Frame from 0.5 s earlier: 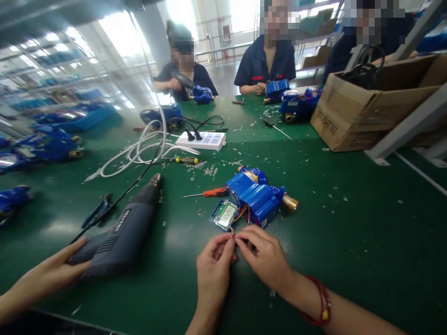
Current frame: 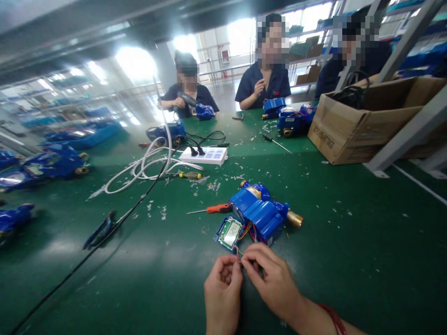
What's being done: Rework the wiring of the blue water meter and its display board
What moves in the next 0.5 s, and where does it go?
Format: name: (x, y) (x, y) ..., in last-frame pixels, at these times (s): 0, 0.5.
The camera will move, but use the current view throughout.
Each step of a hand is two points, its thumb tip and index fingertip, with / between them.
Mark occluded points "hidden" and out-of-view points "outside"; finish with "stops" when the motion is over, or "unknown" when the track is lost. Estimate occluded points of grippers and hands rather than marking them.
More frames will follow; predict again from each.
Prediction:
left hand: (240, 260)/(238, 261) (226, 257)/(225, 259)

